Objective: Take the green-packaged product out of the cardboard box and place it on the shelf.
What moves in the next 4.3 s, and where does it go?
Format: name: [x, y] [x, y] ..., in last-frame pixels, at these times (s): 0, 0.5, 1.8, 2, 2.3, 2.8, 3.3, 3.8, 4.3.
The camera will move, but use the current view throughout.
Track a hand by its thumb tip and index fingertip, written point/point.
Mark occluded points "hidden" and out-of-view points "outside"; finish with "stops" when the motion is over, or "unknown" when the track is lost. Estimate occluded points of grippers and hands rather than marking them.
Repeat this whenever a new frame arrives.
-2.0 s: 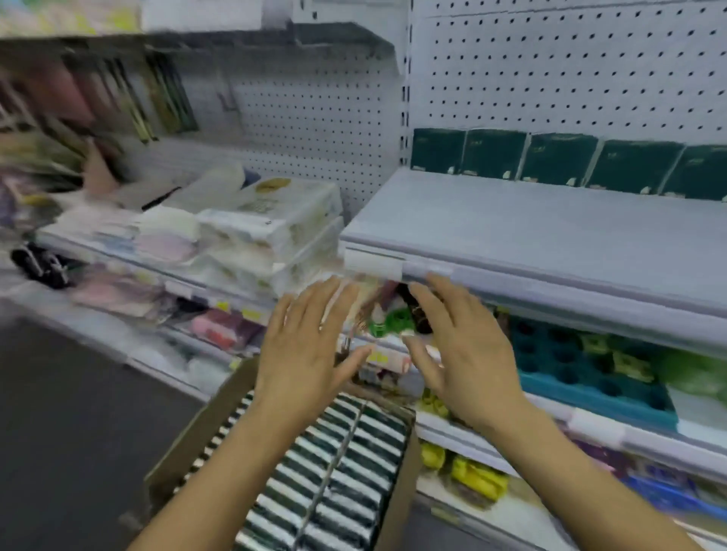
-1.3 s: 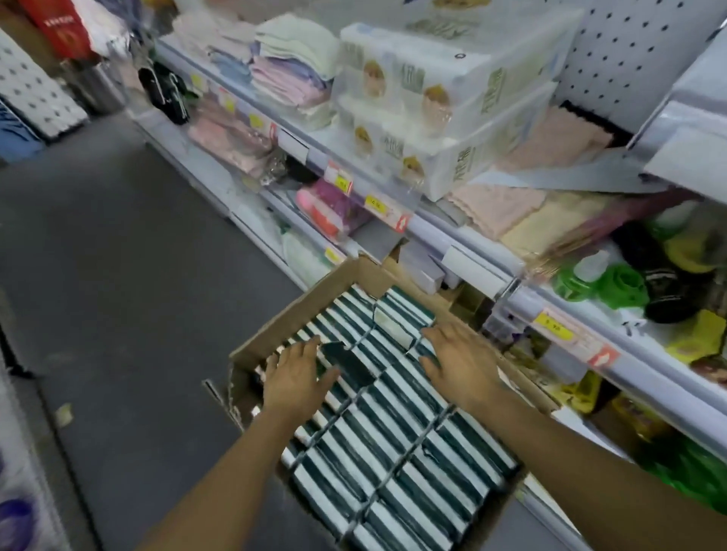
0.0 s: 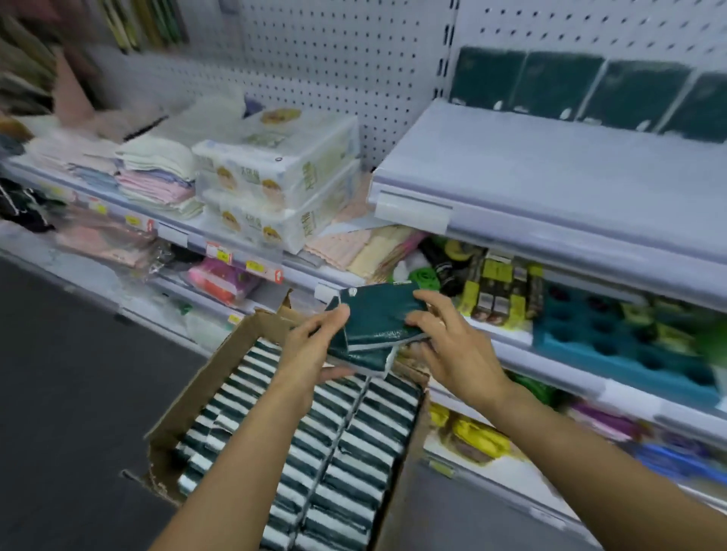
green tissue pack: [381, 315] outside outside outside outside outside stops
green tissue pack: [361, 351] [614, 257] outside outside outside outside outside outside outside
left hand: [345, 308]/[349, 314] [669, 269]/[637, 230] outside outside outside outside outside outside outside
right hand: [420, 347]/[406, 318] outside/[705, 283] outside outside outside outside outside outside outside

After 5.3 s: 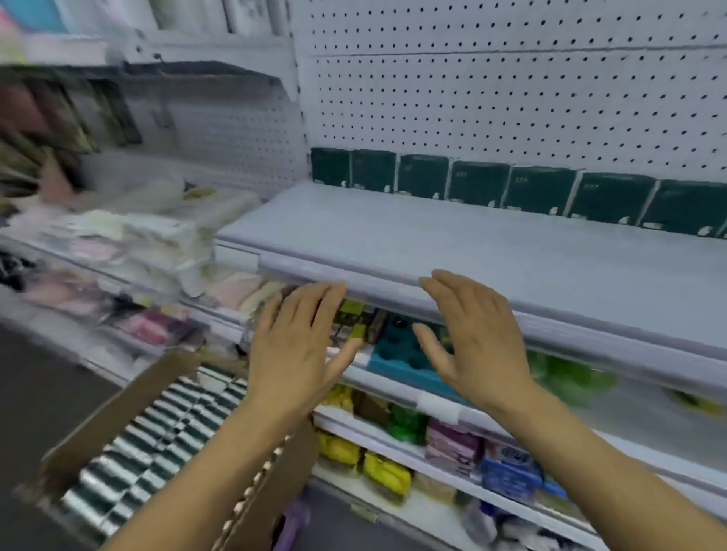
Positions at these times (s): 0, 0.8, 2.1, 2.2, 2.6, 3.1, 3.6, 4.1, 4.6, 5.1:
green tissue pack: hidden hidden [136, 399] [135, 391] [97, 365] [96, 288] [241, 210] [297, 200] [311, 170] [304, 161]
green tissue pack: hidden hidden [100, 433] [100, 427] [89, 395] [42, 301] [115, 231] [209, 181] [240, 173] [248, 169]
left hand: [356, 335]/[335, 286] [97, 458]/[85, 444] [96, 445]/[102, 419] [95, 446]/[102, 421] [96, 383]/[103, 387] [93, 305]/[89, 299] [137, 234]/[120, 218] [219, 188]/[208, 173] [245, 182]/[237, 169] [255, 179]/[238, 148]
right hand: [421, 322]/[427, 283] [185, 416]/[191, 407] [162, 406]/[175, 392] [163, 401]/[172, 387] [152, 387]/[134, 369] [141, 308]/[156, 307] [249, 196]/[273, 177] [315, 207]/[319, 181] [327, 172]/[330, 156] [314, 161]/[322, 146]

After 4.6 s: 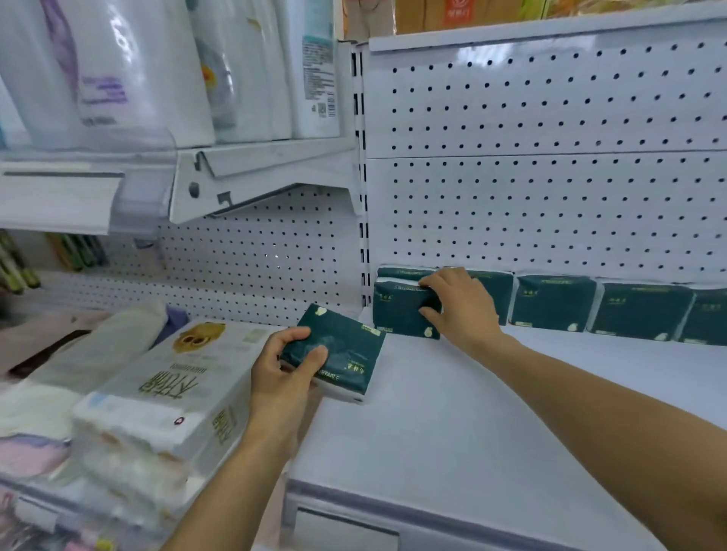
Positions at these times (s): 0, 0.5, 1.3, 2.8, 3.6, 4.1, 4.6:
green tissue pack: [335, 351] [347, 343] [491, 311] [473, 299] stops
left hand: [324, 348]/[311, 330] [337, 341]/[312, 298] [406, 304]/[364, 271] outside/[284, 484] outside outside outside
right hand: [423, 306]/[422, 281] [410, 295]/[416, 271] [507, 312]/[526, 317] outside/[450, 490] outside outside outside

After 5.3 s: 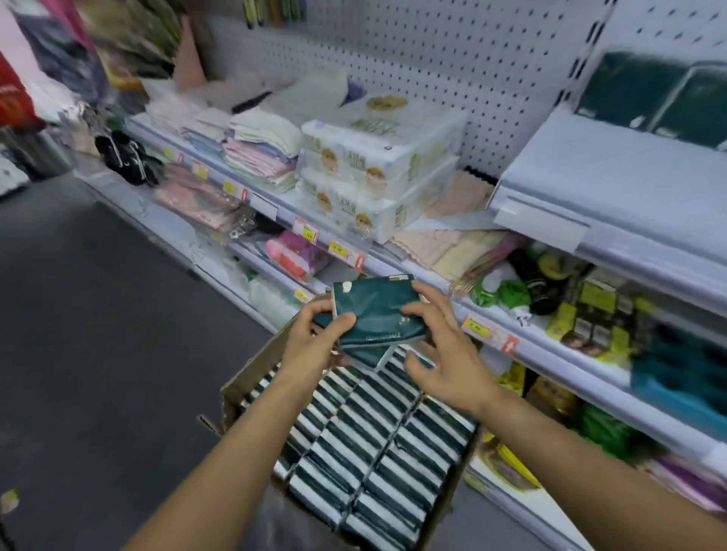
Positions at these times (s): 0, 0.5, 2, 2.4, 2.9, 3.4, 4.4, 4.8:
green tissue pack: [377, 309] [514, 203] outside outside stops
green tissue pack: [363, 350] [441, 213] outside outside outside outside outside outside
left hand: [351, 313]/[342, 311] [452, 202]/[434, 192] [719, 112]/[708, 89] outside/[706, 75] outside outside outside [598, 253]/[594, 198]
right hand: [402, 347]/[399, 308] [525, 224]/[528, 225] outside outside outside outside outside [722, 263]/outside

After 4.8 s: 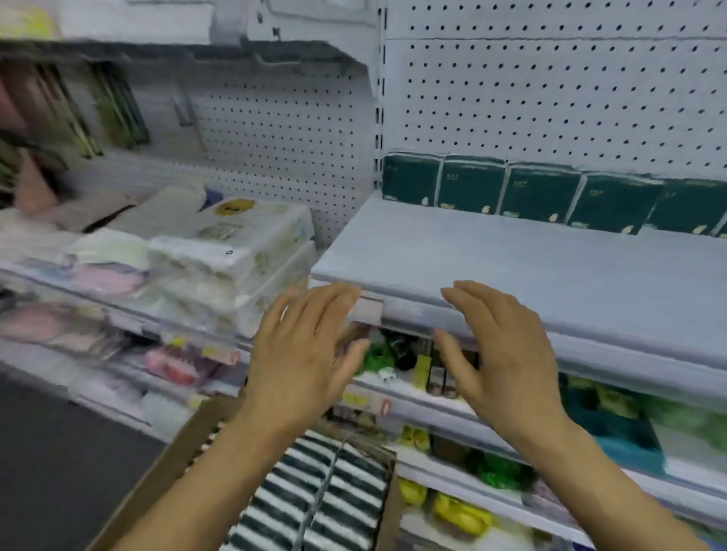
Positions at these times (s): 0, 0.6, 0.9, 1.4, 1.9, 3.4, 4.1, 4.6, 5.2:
green tissue pack: hidden hidden hidden hidden [269, 494] outside outside [692, 217] [696, 208]
green tissue pack: hidden hidden outside outside outside outside [703, 237] [638, 231] outside
left hand: [363, 338]/[353, 291] [178, 545]/[156, 514] outside outside [153, 549]/[138, 518] outside [689, 238]/[690, 199] [640, 228]/[593, 191] outside
right hand: [442, 330]/[447, 293] [288, 509]/[287, 494] [279, 533]/[283, 522] [293, 518]/[301, 502] [294, 478]/[296, 487] outside outside [708, 224]/[714, 189] outside

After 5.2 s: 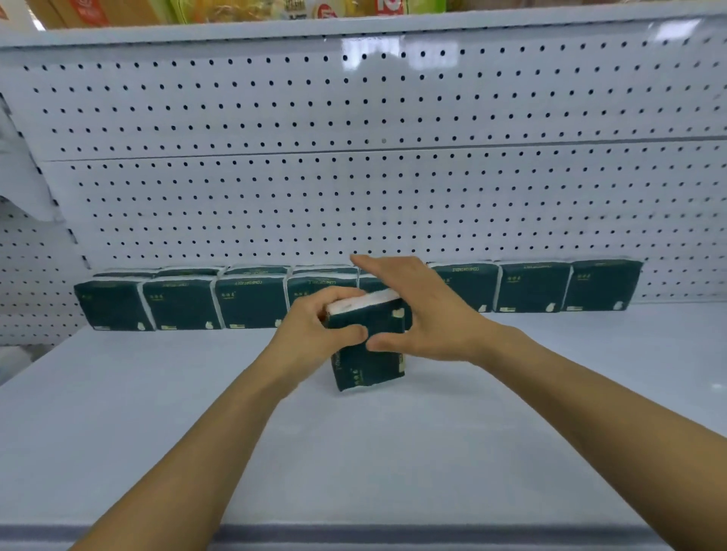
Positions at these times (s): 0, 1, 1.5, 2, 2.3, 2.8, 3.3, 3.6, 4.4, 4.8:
green tissue pack: [368, 341] [472, 297] stops
left hand: [366, 328]/[364, 296] [381, 314]/[384, 265] [398, 306]/[391, 252] [382, 469]/[341, 390] outside outside outside outside outside outside
right hand: [367, 337]/[355, 255] [485, 299]/[504, 288] [486, 298]/[505, 285] [512, 425]/[521, 371] outside outside outside outside outside outside

